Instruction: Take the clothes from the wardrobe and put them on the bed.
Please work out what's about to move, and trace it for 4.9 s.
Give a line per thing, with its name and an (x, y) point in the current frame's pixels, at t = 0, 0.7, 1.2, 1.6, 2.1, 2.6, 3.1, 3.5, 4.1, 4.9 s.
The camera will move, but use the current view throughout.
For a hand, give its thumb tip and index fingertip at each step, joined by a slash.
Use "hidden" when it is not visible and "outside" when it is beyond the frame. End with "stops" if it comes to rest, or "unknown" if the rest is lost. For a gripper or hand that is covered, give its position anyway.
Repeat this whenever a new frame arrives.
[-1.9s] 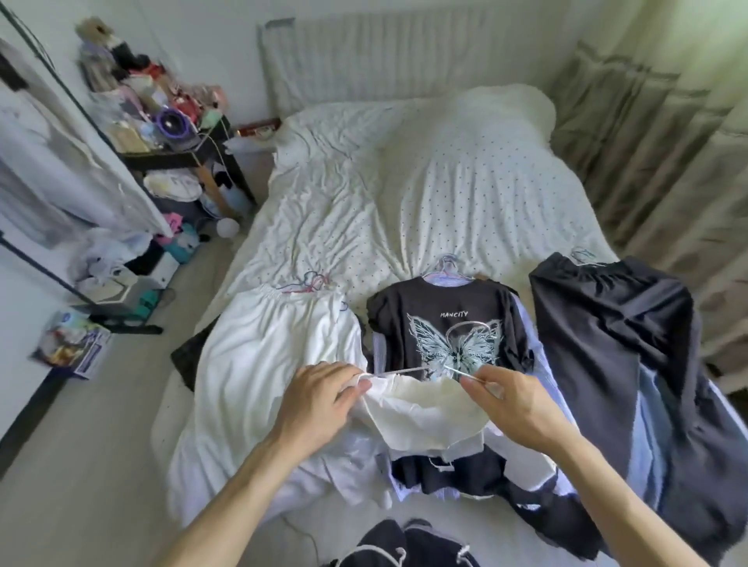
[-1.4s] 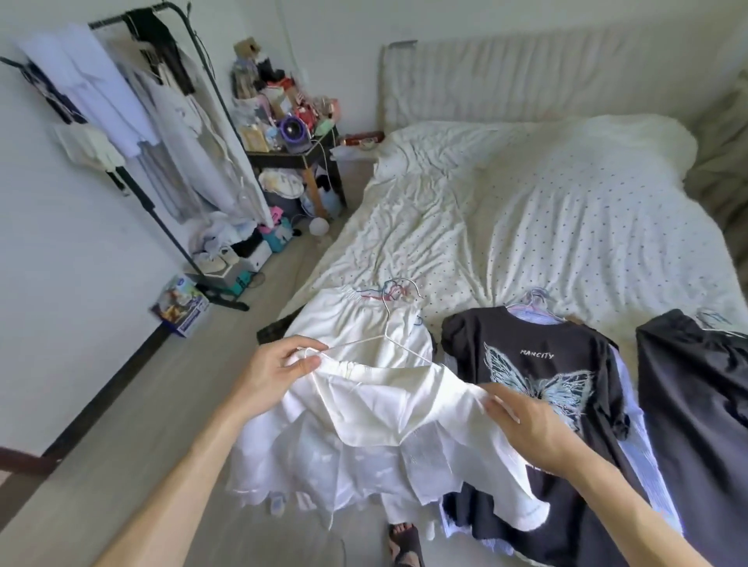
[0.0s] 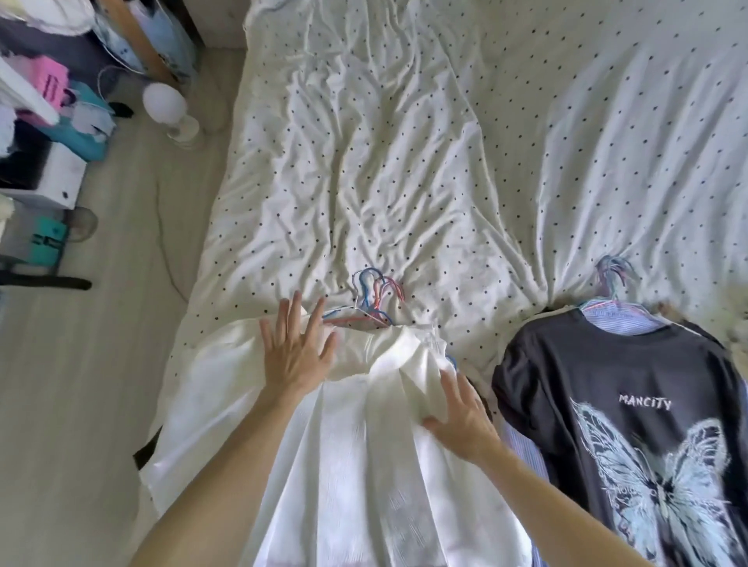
left hand: (333, 335)/(321, 304) (407, 453)/(391, 409) outside unknown
right hand: (425, 416)/(447, 369) (560, 512)/(548, 493) outside unknown

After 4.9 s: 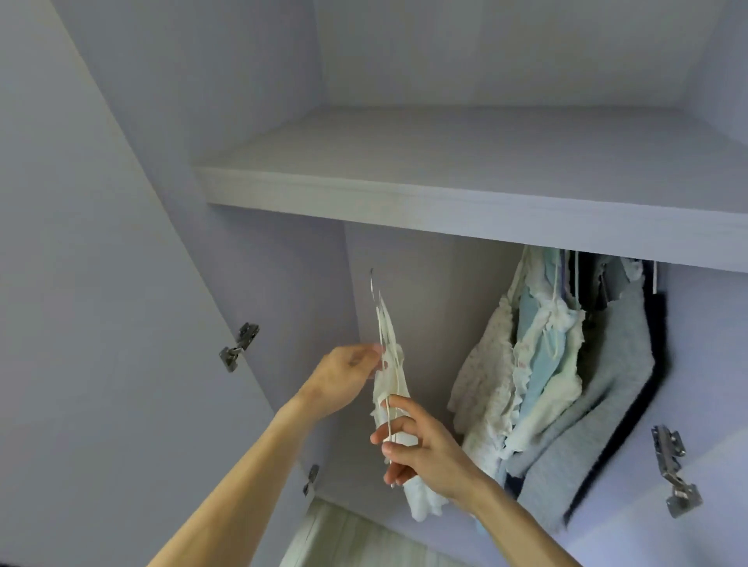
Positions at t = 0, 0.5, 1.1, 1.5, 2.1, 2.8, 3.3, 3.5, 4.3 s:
cream thin-strap dress on hanger: (397, 403) (297, 540) outside outside outside hidden hidden hidden hidden
left hand: (378, 348)/(390, 357) (172, 423)/(206, 421) unknown
right hand: (388, 444)/(383, 400) (275, 422)/(287, 377) outside unknown

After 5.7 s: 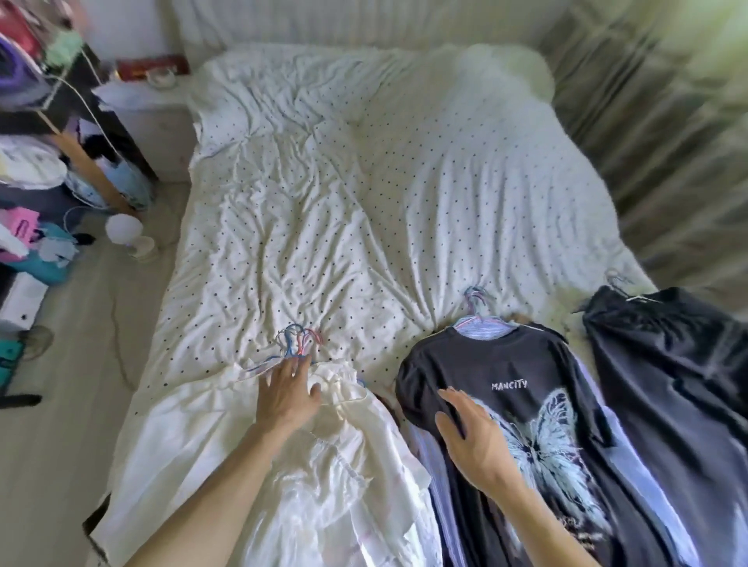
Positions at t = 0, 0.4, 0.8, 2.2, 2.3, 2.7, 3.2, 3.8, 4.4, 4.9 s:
left hand: (318, 382)/(307, 352) (729, 483)/(728, 419) unknown
right hand: (440, 418)/(441, 396) outside unknown

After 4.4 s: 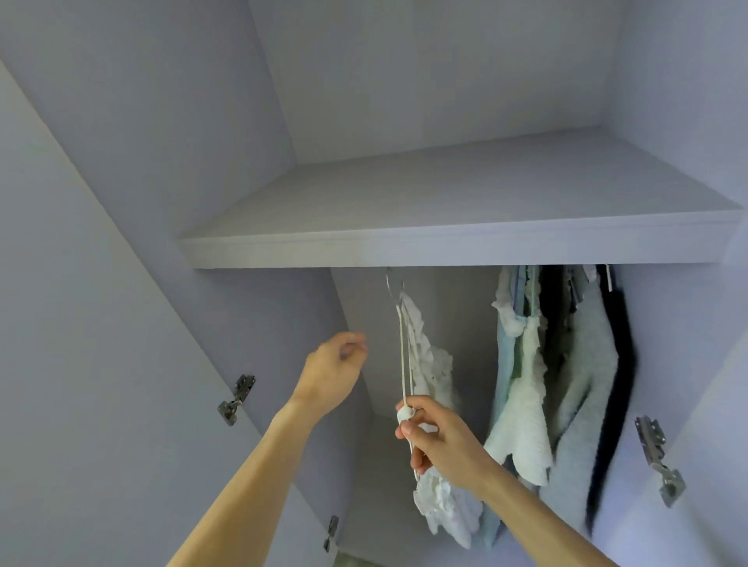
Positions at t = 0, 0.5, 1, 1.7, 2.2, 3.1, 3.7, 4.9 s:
white ruffled dress on hanger: (435, 427) outside outside hidden hidden hidden hidden hidden
left hand: (362, 347)/(369, 336) (260, 417)/(278, 411) unknown
right hand: (407, 422)/(398, 412) (294, 513)/(285, 481) outside unknown

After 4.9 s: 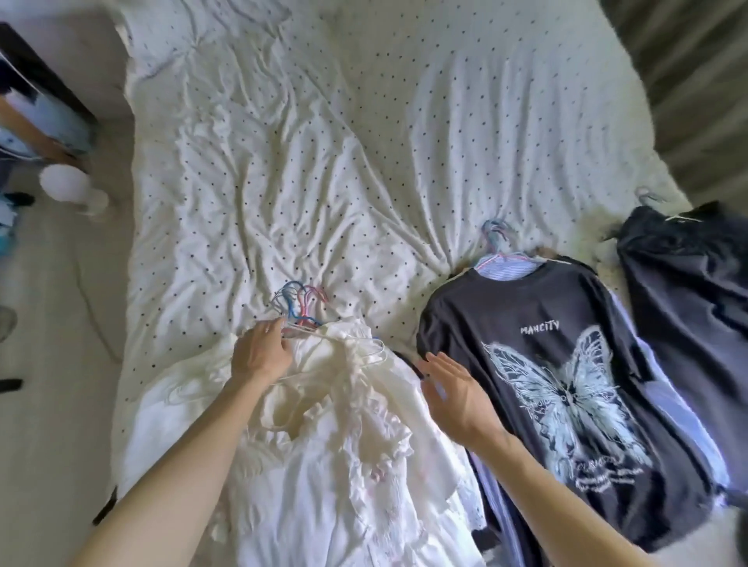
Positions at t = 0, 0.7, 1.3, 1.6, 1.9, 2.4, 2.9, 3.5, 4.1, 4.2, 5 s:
left hand: (283, 339)/(284, 318) outside unknown
right hand: (427, 382)/(415, 359) outside unknown

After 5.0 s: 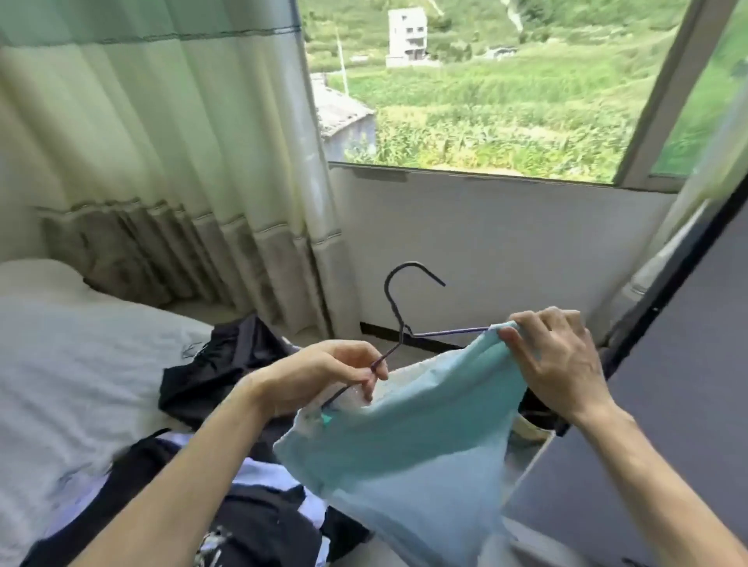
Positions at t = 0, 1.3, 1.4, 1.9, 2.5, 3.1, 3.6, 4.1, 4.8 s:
light blue garment on purple hanger: (421, 462) hidden hidden hidden outside outside outside outside hidden

